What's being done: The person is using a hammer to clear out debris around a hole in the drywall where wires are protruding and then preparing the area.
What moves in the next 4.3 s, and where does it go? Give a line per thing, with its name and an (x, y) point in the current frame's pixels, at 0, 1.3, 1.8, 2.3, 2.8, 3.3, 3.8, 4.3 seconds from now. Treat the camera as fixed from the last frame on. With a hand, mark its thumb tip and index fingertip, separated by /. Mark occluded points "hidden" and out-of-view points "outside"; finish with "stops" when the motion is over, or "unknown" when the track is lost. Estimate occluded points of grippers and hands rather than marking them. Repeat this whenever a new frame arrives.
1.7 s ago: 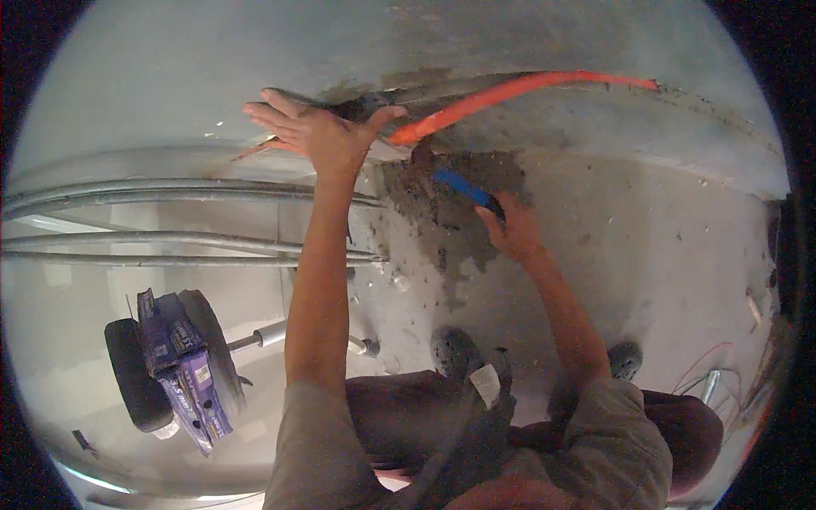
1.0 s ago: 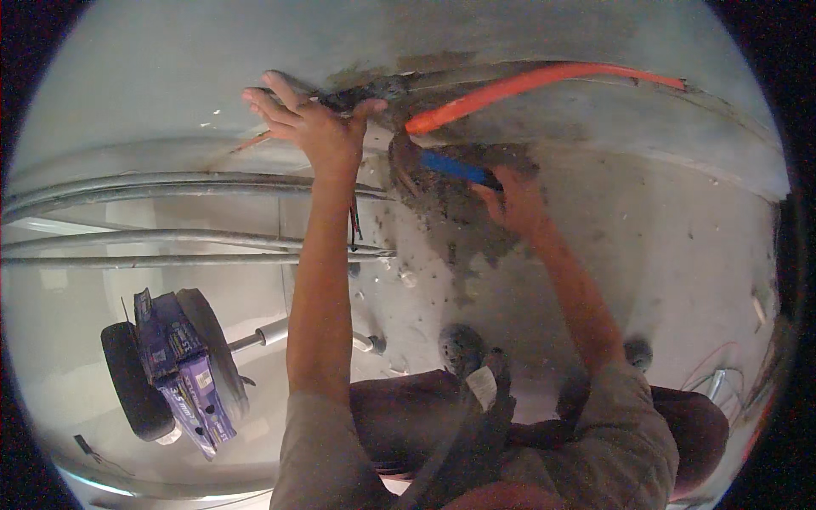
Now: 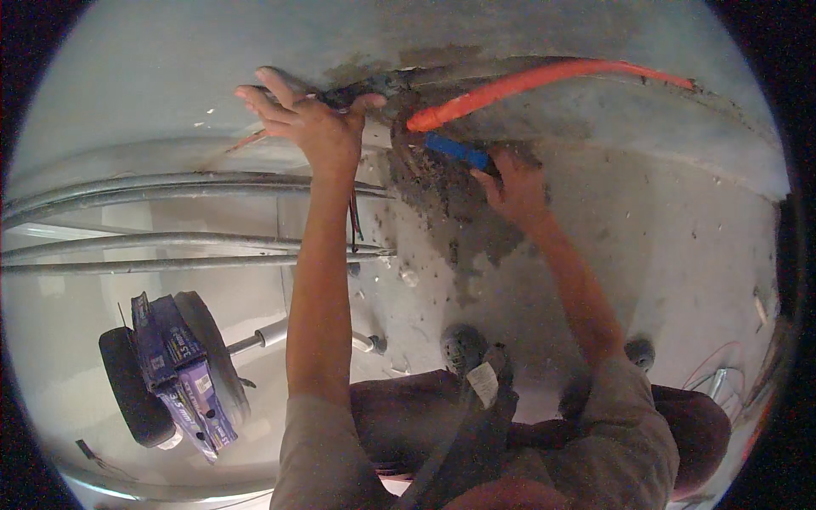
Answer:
claw hammer with blue and black handle: (449, 148) (459, 168) (446, 166) (437, 160) (433, 161) (438, 151) stops
left hand: (382, 100)/(287, 88) (401, 102)/(263, 76) (385, 102)/(258, 85) (381, 101)/(256, 86) (378, 103)/(257, 82) (380, 102)/(262, 83) (381, 100)/(264, 83) (378, 100)/(257, 79)
right hand: (475, 170)/(490, 155) (483, 199)/(497, 181) (477, 189)/(491, 165) (470, 180)/(482, 161) (466, 176)/(479, 154) (471, 172)/(485, 151) stops

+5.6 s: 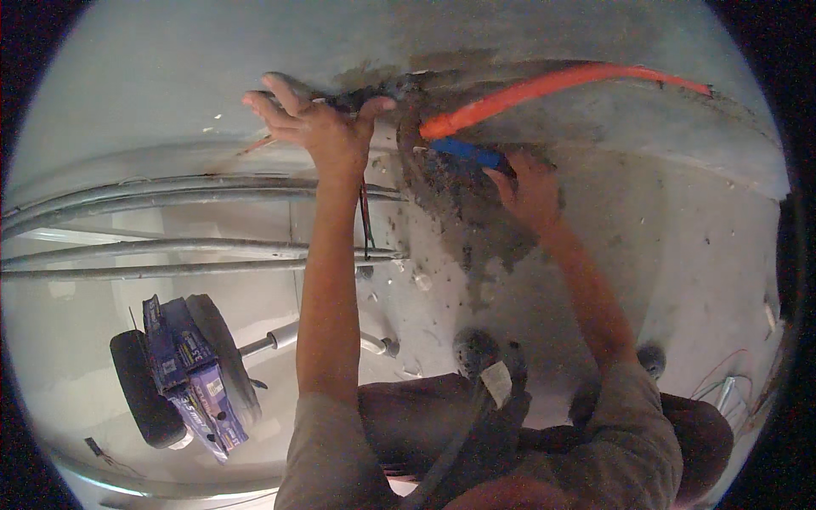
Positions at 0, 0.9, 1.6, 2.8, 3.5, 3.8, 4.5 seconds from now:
claw hammer with blue and black handle: (458, 149) (469, 171) (489, 169) (486, 155) (482, 140) (478, 156) (479, 138)
left hand: (393, 106)/(273, 83) (386, 95)/(267, 89) (415, 110)/(276, 81) (383, 97)/(272, 69) (376, 97)/(270, 70) stops
right hand: (487, 175)/(501, 155) (497, 197)/(509, 175) (512, 202)/(529, 187) (510, 186)/(526, 172) (500, 172)/(511, 152) (500, 178)/(512, 158) (501, 170)/(515, 150)

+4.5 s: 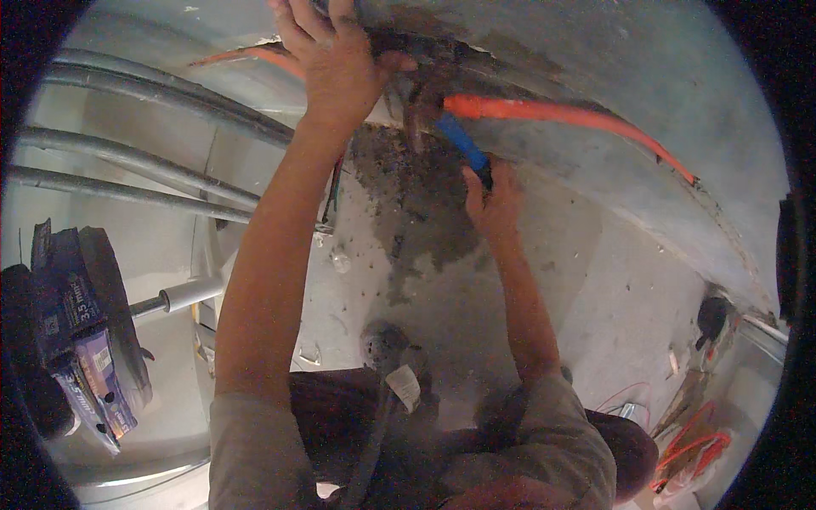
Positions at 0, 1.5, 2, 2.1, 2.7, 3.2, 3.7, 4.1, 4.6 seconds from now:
claw hammer with blue and black handle: (455, 134) (461, 163) (437, 155) (436, 152) (445, 145) (450, 133) (442, 133) (452, 141) (449, 137)
left hand: (395, 51)/outside (439, 77)/outside (403, 64)/outside (397, 62)/outside (379, 51)/outside (381, 51)/outside (380, 54)/outside (387, 51)/outside (386, 47)/outside
right hand: (465, 170)/(485, 157) (470, 200)/(487, 189) (455, 190)/(472, 176) (454, 185)/(470, 171) (461, 172)/(476, 158) stops

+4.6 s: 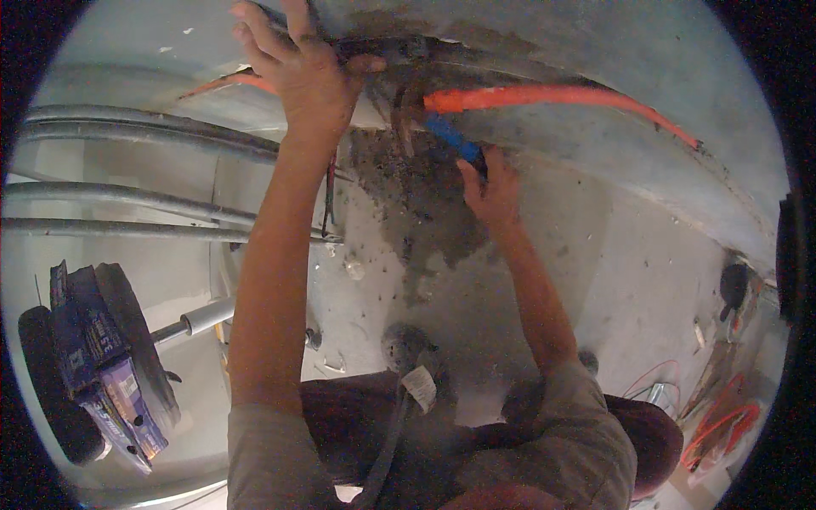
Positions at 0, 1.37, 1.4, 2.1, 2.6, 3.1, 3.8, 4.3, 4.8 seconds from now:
claw hammer with blue and black handle: (445, 133) (412, 132) (412, 129) (397, 135) (398, 138) (398, 124) (427, 137) (435, 141) (439, 137)
left hand: (363, 53)/outside (323, 68)/outside (321, 69)/outside (302, 64)/outside (319, 90)/outside (311, 83)/outside (342, 74)/(290, 24) (345, 79)/(280, 7) (347, 78)/(261, 7)
right hand: (458, 165)/(474, 150) (432, 168)/(448, 154) (434, 165)/(450, 151) (424, 162)/(440, 147) (430, 161)/(443, 142) (430, 149)/(448, 134) (451, 163)/(465, 145) (460, 168)/(474, 152) (459, 167)/(472, 149)

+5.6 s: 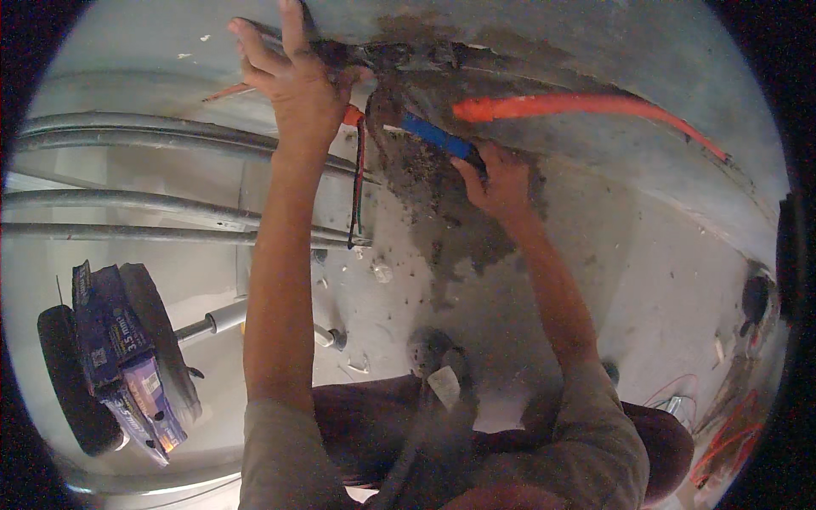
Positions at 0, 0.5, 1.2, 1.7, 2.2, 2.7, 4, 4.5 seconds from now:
claw hammer with blue and black handle: (428, 133) (456, 135) (449, 104) (453, 104) (452, 115) (456, 106) (451, 110) (451, 104)
left hand: (359, 71)/(296, 10) (386, 80)/(281, 5) (377, 74)/(287, 1) (355, 73)/outside (371, 78)/(306, 3) (379, 76)/(308, 3) (381, 74)/(286, 5) (384, 69)/(312, 10)
right hand: (457, 161)/(473, 146) (477, 167)/(492, 151) (475, 143)/(492, 131) (474, 146)/(491, 132) (472, 148)/(490, 133) (476, 143)/(495, 129) (467, 151)/(487, 139) (473, 147)/(490, 136)

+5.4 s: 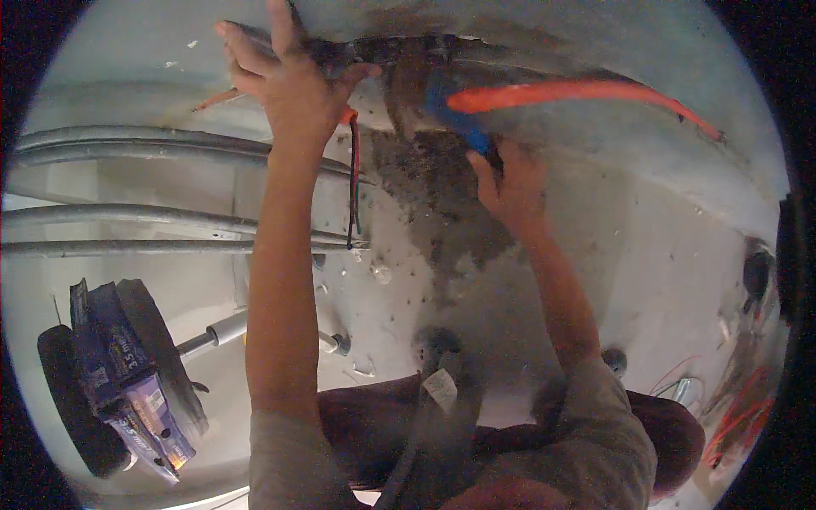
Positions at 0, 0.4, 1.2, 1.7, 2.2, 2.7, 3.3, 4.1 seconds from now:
claw hammer with blue and black handle: (450, 116) (470, 157) (464, 161) (458, 155) (451, 144) (457, 139) stops
left hand: (365, 72)/(309, 43) (406, 86)/(282, 1) (422, 74)/(271, 9) (400, 75)/(276, 13) (383, 71)/(299, 40) (380, 67)/(291, 6) (359, 69)/(285, 1) (359, 69)/(283, 2)
right hand: (473, 153)/(492, 140) (490, 194)/(505, 177) (488, 196)/(504, 189) (483, 189)/(500, 177) (481, 177)/(499, 159) (486, 168)/(501, 152) stops

